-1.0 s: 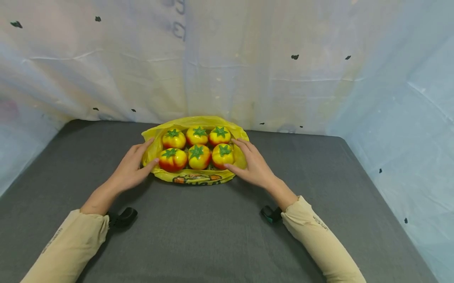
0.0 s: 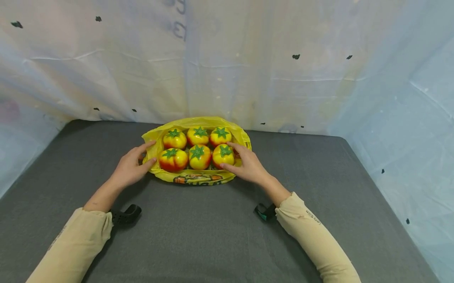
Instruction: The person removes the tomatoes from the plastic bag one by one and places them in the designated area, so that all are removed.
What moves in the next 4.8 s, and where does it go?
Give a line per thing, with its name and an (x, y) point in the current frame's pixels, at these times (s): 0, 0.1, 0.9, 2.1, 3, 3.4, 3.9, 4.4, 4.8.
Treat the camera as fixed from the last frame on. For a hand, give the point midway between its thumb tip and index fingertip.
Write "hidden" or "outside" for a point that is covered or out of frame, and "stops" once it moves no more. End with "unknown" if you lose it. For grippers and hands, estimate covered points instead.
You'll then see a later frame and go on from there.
yellow-red tomato: (223, 156) (223, 156) (226, 150) (251, 138) (262, 137) stops
right hand: (220, 154) (220, 154) (225, 148) (250, 137) (260, 135) (260, 136) (261, 135) (263, 132) (254, 129)

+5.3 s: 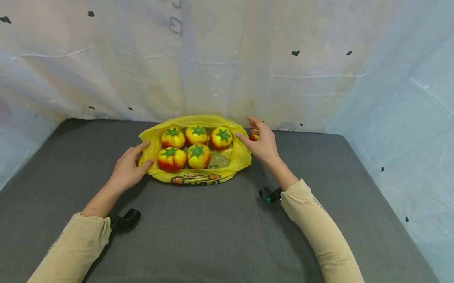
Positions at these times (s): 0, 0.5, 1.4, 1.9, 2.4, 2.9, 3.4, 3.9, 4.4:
yellow-red tomato: (221, 138) (221, 138) (221, 138) (222, 139) (222, 138) (228, 139) (237, 141) (250, 144) (262, 149)
right hand: (240, 125) (225, 128) (218, 133) (217, 134) (218, 135) (226, 136) (236, 138) (249, 141) (261, 146)

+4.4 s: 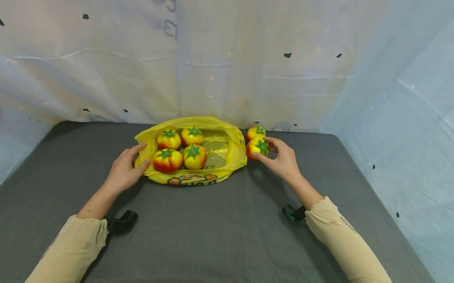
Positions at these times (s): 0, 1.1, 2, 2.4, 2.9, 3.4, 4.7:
yellow-red tomato: (258, 149) (278, 147) (280, 140) (279, 139) stops
right hand: (256, 146) (277, 143) (279, 135) (278, 134) (279, 133) (266, 132) (237, 139)

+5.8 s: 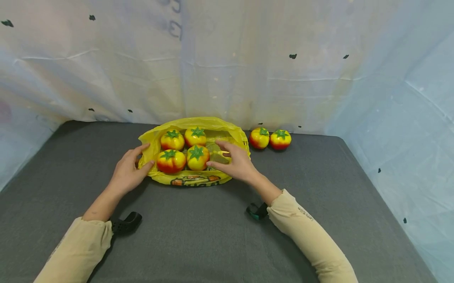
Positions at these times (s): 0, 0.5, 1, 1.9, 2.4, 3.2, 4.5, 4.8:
yellow-red tomato: (198, 157) (198, 157) (197, 157) (216, 150) (233, 148) (254, 148) (278, 154) (286, 156)
right hand: (208, 153) (197, 156) (195, 156) (216, 150) (233, 147) (254, 147) (279, 154) (287, 154)

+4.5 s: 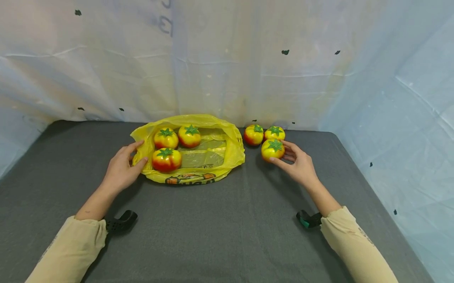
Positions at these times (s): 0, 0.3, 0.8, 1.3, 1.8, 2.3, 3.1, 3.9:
yellow-red tomato: (272, 150) (280, 152) (288, 152) (294, 149) (297, 145) (297, 139) stops
right hand: (273, 150) (281, 151) (290, 151) (296, 148) (299, 143) (299, 138) (299, 137) (299, 140)

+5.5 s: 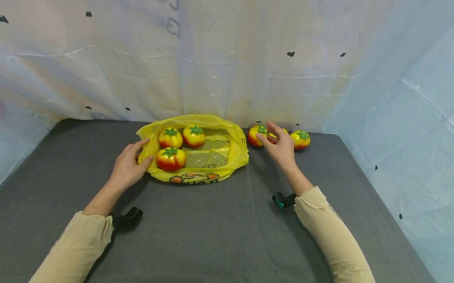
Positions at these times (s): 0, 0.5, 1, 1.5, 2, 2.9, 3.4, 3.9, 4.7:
yellow-red tomato: (194, 136) (194, 136) (194, 136) (194, 136) (194, 136) (195, 138) (202, 145) (222, 150) (257, 150)
right hand: (259, 129) (243, 129) (227, 130) (210, 132) (196, 136) (194, 137) (202, 146) (221, 150) (258, 150)

